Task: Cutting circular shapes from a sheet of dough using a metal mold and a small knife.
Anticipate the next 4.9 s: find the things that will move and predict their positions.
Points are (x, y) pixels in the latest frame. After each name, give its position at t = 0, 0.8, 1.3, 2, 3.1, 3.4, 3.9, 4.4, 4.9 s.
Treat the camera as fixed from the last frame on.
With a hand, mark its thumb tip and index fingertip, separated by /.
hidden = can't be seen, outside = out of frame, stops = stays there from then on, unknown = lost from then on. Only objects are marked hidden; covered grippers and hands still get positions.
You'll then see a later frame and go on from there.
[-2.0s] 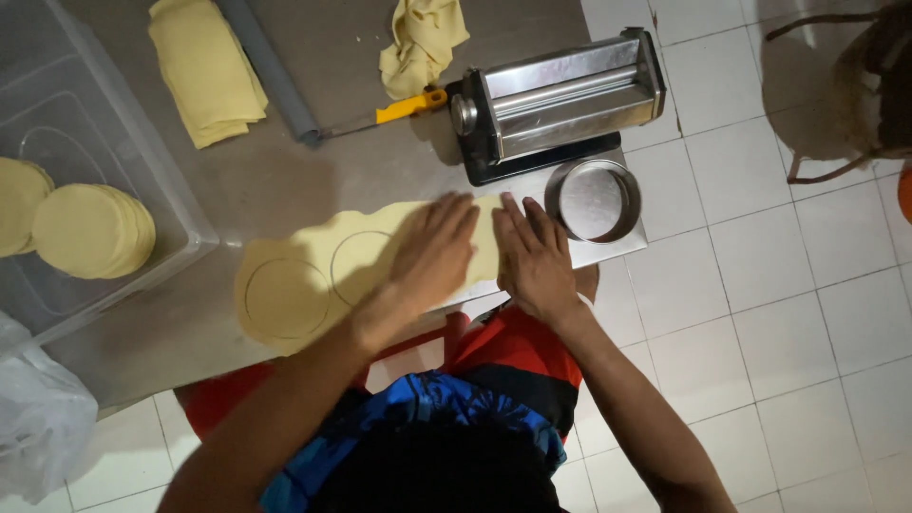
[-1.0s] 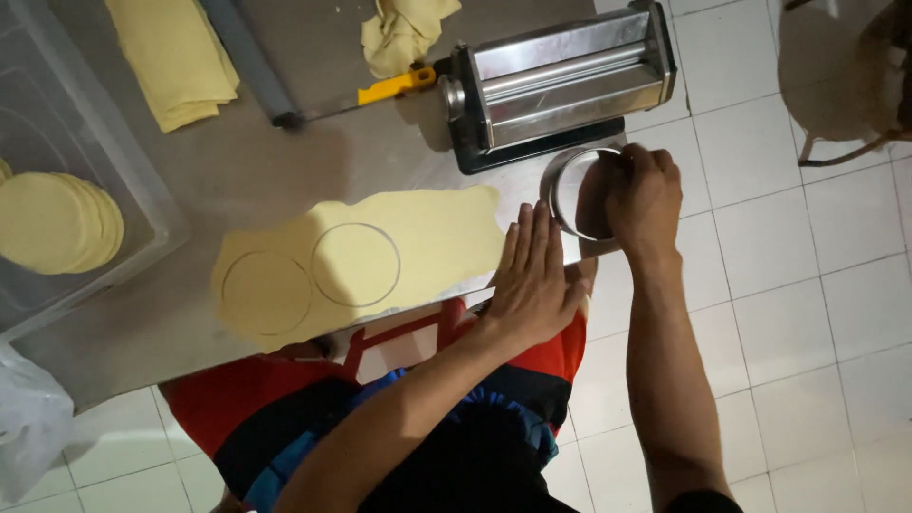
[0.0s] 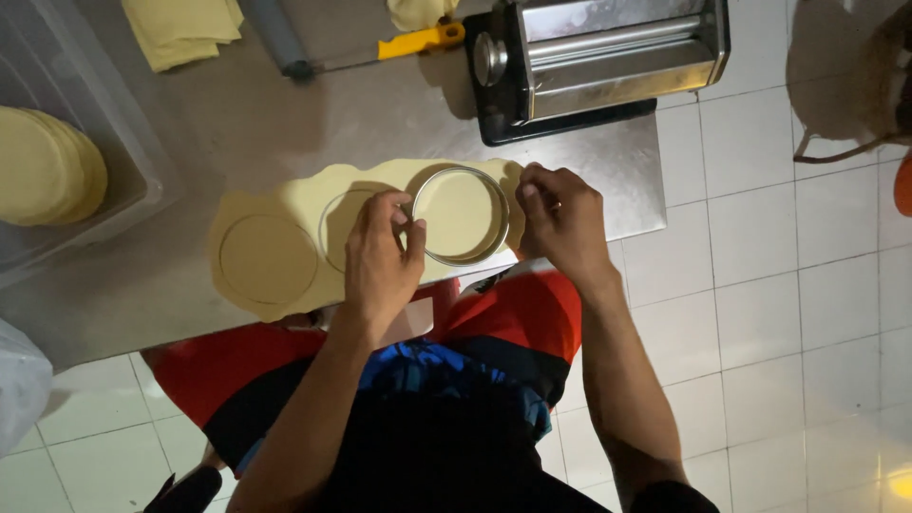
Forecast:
round metal ring mold: (459, 214) (462, 213) (462, 213) (462, 213) (412, 126) stops
left hand: (415, 222)/(406, 198) (459, 278)/(455, 273) (461, 268)/(458, 267) (469, 264)/(476, 258) (413, 182)/(407, 173) (479, 260)/(475, 243) (481, 263)/(486, 259) (493, 273)/(496, 275) (479, 267)/(485, 270)
right hand: (525, 189)/(518, 178) (499, 255)/(499, 252) (511, 246)/(504, 247) (507, 238)/(509, 244) (489, 254)/(495, 244) (489, 248)/(491, 247) (496, 247)/(497, 247) (516, 263)/(508, 257) (516, 267)/(508, 261)

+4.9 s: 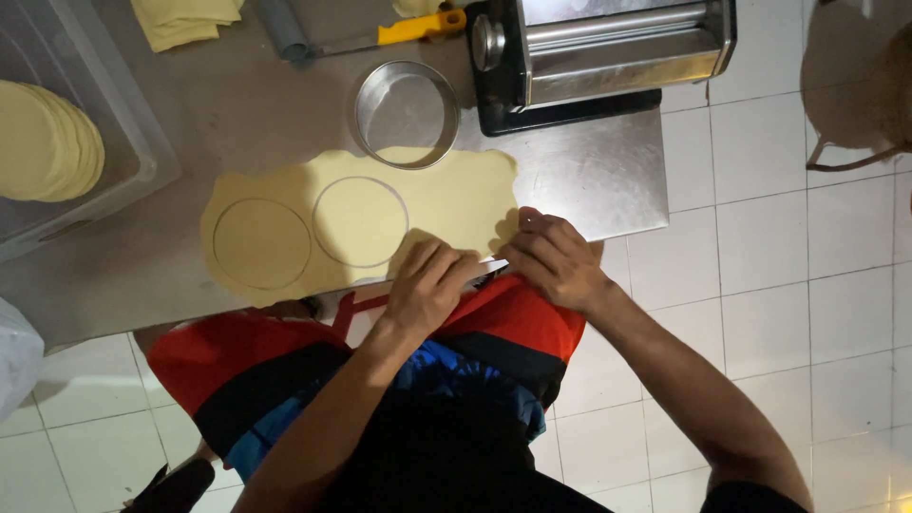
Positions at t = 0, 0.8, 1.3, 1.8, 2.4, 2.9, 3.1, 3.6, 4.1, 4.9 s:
round metal ring mold: (406, 114) (406, 114) (406, 114) (380, 91) (360, 94) (360, 94) (360, 94) (360, 94) (360, 94) (436, 184)
left hand: (473, 257)/(479, 261) (482, 277)/(485, 267) (460, 203)/(471, 177) (378, 148)/(382, 145) (479, 148)/(464, 147) (483, 138)/(471, 140) (482, 134)/(474, 133) (508, 220)/(512, 192) (559, 282)/(539, 229) (421, 292)/(420, 287)
right hand: (511, 258)/(503, 252) (517, 287)/(491, 263) (503, 168)/(511, 147) (493, 160)/(498, 156) (504, 150)/(509, 155) (508, 144)/(514, 149) (505, 146)/(519, 149) (506, 145)/(527, 147) (511, 159)/(519, 152) (472, 187)/(476, 152)

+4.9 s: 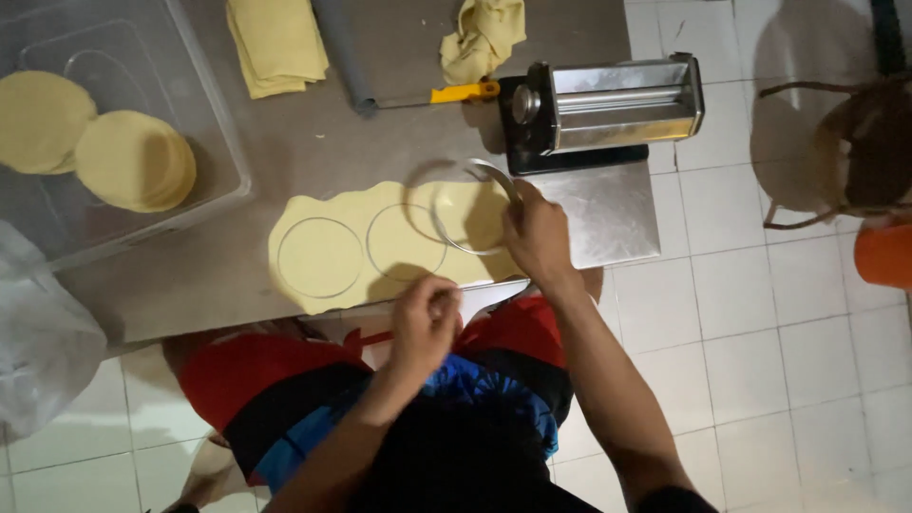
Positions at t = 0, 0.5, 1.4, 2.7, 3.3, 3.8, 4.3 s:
round metal ring mold: (475, 208) (493, 229) (492, 229) (491, 225) (485, 215) stops
left hand: (464, 295)/(462, 291) (458, 252)/(446, 241) (483, 298)/(485, 276) (316, 231)/(316, 226) (240, 228)/(239, 226) stops
right hand: (508, 209)/(510, 183) (527, 224)/(528, 208) (529, 223)/(527, 215) (449, 244)/(466, 193) (439, 233)/(456, 185) stops

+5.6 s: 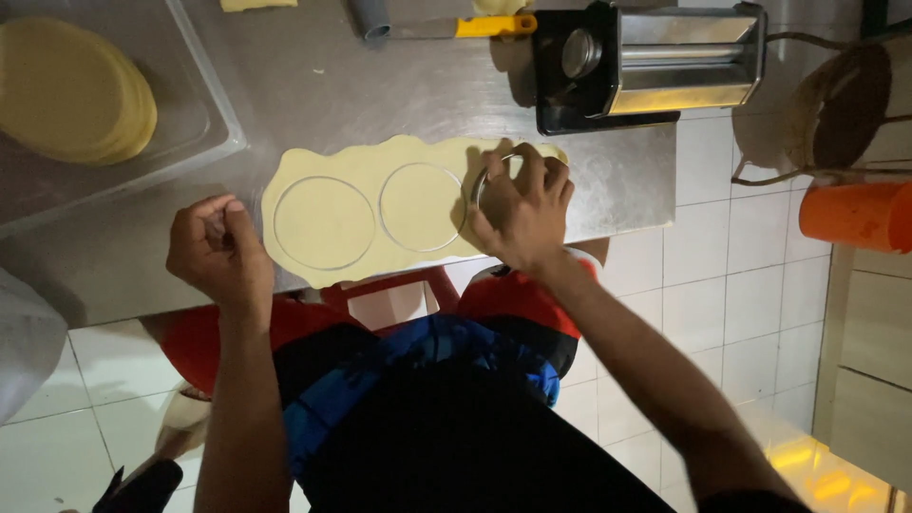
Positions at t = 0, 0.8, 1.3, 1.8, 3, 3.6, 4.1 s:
round metal ring mold: (514, 191) (548, 191) (641, 178) (630, 184) stops
small yellow-handled knife: (466, 27) (466, 27) (466, 27) (466, 27) (486, 166) (446, 222) (406, 199)
left hand: (228, 200)/(230, 200) (227, 202)/(225, 200) (230, 204)/(230, 201) (242, 243)/(241, 231) (268, 194)/(259, 161) (276, 173)/(270, 156) (269, 168)/(276, 158)
right hand: (470, 202)/(491, 152) (513, 217)/(545, 156) (610, 175)/(655, 150) (389, 111)/(382, 99) (472, 183)/(477, 139) (447, 238)/(442, 208) (429, 207)/(392, 190)

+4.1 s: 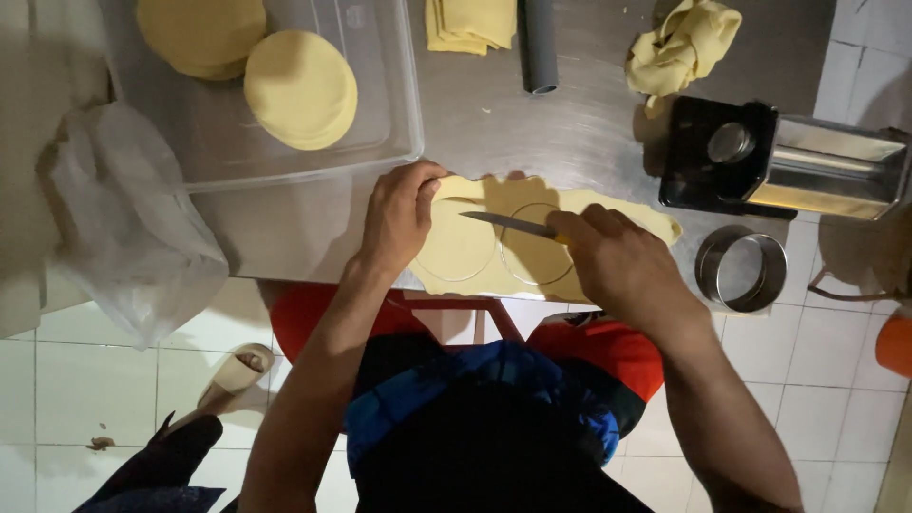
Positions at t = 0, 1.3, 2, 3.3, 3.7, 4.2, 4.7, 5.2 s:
small yellow-handled knife: (553, 234) (570, 295) (543, 284) (533, 276) (513, 271) (531, 286) (533, 277) (523, 266)
left hand: (436, 180)/(444, 173) (434, 212)/(456, 181) (404, 232)/(409, 207) (394, 246)/(392, 239) stops
right hand: (581, 246)/(550, 224) (583, 321)/(566, 282) (561, 305)/(574, 294) (504, 274)/(524, 274) (488, 276)/(487, 278) (497, 272)/(514, 279) (498, 283)/(501, 278) (488, 280)/(500, 270)

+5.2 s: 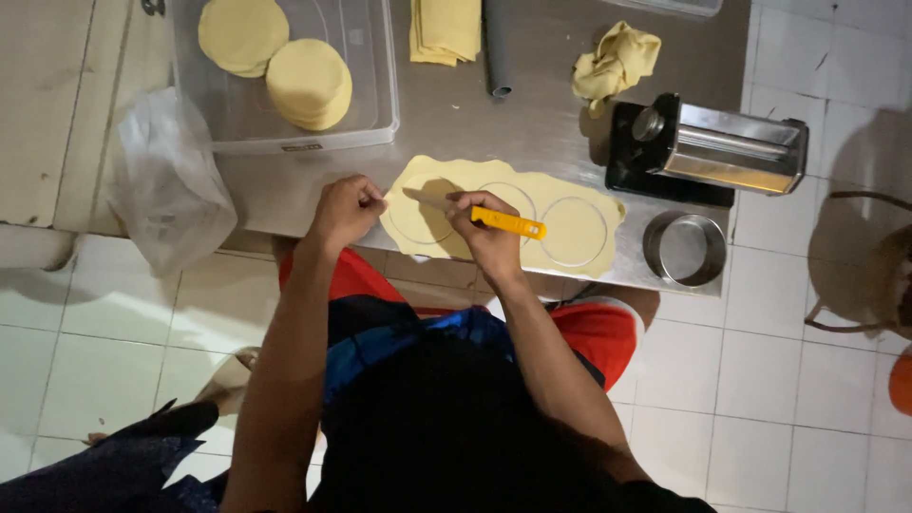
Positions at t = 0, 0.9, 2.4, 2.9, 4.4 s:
small yellow-handled knife: (477, 214) (447, 216) (422, 219) (420, 226) (429, 249)
right hand: (444, 215)/(453, 205) (418, 210)/(423, 208) (400, 211)/(401, 214) (399, 218)/(400, 222) (408, 239)/(407, 241)

